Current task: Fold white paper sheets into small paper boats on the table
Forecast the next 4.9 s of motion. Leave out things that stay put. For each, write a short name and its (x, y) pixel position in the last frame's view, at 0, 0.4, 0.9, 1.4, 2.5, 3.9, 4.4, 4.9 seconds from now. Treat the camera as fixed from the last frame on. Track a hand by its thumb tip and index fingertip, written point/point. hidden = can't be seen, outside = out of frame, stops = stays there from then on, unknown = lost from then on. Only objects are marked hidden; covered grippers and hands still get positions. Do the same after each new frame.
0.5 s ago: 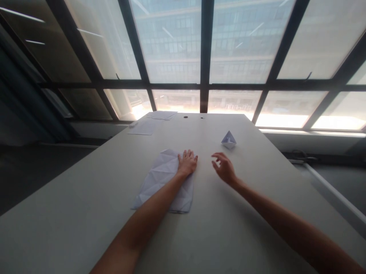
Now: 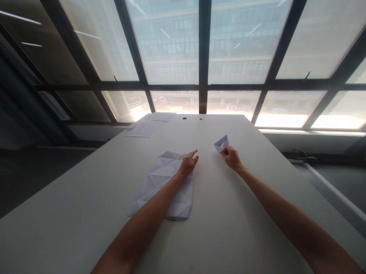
white origami paper boat sheet: (222, 145) (203, 167) (215, 174) (216, 172) (212, 167) (208, 161) (211, 164) (217, 175)
left hand: (199, 156)/(199, 150) (202, 158)/(207, 157) (214, 163)/(216, 159) (215, 164)/(213, 172) (212, 162)/(212, 155) (208, 161)/(203, 149) (206, 158)/(203, 150) (213, 163)/(212, 157)
right hand: (222, 152)/(223, 155) (211, 172)/(208, 176) (215, 162)/(214, 164) (224, 158)/(223, 162) (216, 163)/(219, 166) (219, 168)/(219, 172) (223, 163)/(226, 162) (220, 164)/(223, 169)

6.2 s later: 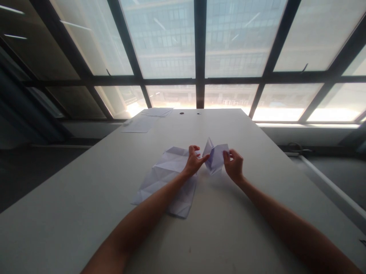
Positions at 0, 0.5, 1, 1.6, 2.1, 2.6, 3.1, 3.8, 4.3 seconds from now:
white origami paper boat sheet: (215, 158) (213, 155) (215, 154) (220, 149) (212, 153) (214, 154) (221, 160) (229, 172) (220, 167)
creased white paper sheet: (169, 180) (169, 180) (169, 180) (169, 180) (169, 180) (169, 180) (169, 180) (169, 180) (155, 186)
left hand: (209, 155)/(200, 149) (202, 156)/(202, 160) (208, 157)/(204, 158) (203, 154)/(203, 157) (202, 151)/(196, 144) (199, 150)/(200, 152) (199, 151)/(195, 141) (203, 165)/(209, 162) (192, 158)/(191, 152)
right hand: (225, 152)/(225, 157) (225, 152)/(223, 155) (226, 151)/(227, 156) (232, 150)/(234, 155) (229, 149)/(231, 154) (232, 147)/(230, 148) (243, 144)/(242, 146) (248, 150)/(248, 148) (212, 170)/(212, 159)

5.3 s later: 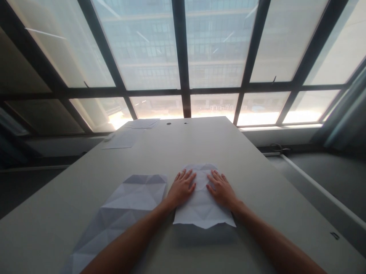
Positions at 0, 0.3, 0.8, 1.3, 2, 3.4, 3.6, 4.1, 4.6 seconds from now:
white origami paper boat sheet: (202, 196) (202, 202) (202, 197) (203, 195) (204, 194) (206, 187) stops
left hand: (195, 184)/(196, 174) (193, 185)/(195, 174) (193, 184)/(195, 174) (194, 185)/(196, 175) (201, 186)/(199, 174) (203, 186)/(202, 173) (204, 189)/(203, 175) (199, 184)/(200, 174) (206, 194)/(210, 182)

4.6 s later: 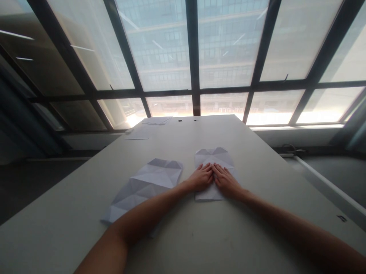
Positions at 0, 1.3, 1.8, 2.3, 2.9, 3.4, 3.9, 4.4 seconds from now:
left hand: (214, 178)/(219, 168) (213, 175)/(215, 166) (212, 175)/(212, 164) (215, 179)/(217, 168) (214, 175)/(213, 164) (213, 175)/(213, 164) (214, 178)/(217, 167) (215, 176)/(217, 165)
right hand: (216, 179)/(211, 167) (221, 170)/(220, 162) (217, 174)/(214, 168) (222, 166)/(223, 159) (215, 174)/(213, 164) (216, 175)/(211, 164) (218, 170)/(217, 163) (215, 177)/(210, 165)

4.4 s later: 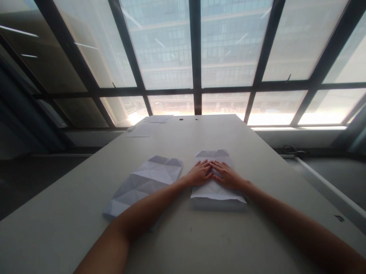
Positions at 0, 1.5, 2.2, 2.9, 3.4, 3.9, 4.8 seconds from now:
white origami paper boat sheet: (216, 177) (216, 177) (215, 173) (215, 177) (213, 174) (213, 168) (211, 160)
left hand: (214, 174)/(217, 164) (216, 178)/(216, 163) (215, 174)/(213, 166) (215, 178)/(215, 162) (211, 171)/(210, 172) (206, 158)/(204, 159) (196, 152)/(196, 154)
right hand: (214, 175)/(209, 163) (217, 170)/(214, 162) (215, 173)/(212, 166) (214, 178)/(213, 162) (216, 171)/(215, 167) (221, 161)/(223, 164) (224, 159)/(224, 158)

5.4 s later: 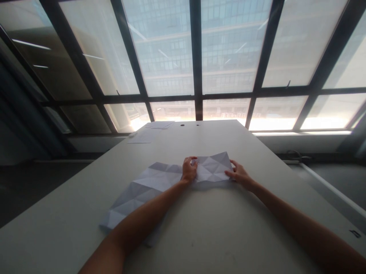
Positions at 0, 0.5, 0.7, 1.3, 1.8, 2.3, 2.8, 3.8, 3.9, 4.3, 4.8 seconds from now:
white origami paper boat sheet: (213, 168) (213, 169) (214, 170) (214, 173) (216, 179) (216, 184) (218, 185) (217, 182) stops
left hand: (196, 162)/(197, 159) (197, 165)/(199, 160) (198, 166)/(199, 159) (213, 179)/(212, 169) (215, 183)/(216, 174) stops
right hand: (224, 171)/(226, 161) (230, 168)/(229, 162) (232, 169)/(231, 161) (229, 173)/(231, 164) (221, 179)/(218, 170) (218, 180)/(214, 171) (220, 178)/(221, 168) (221, 176)/(222, 167) (224, 174)/(226, 166) (218, 180)/(213, 168) (222, 175)/(224, 166)

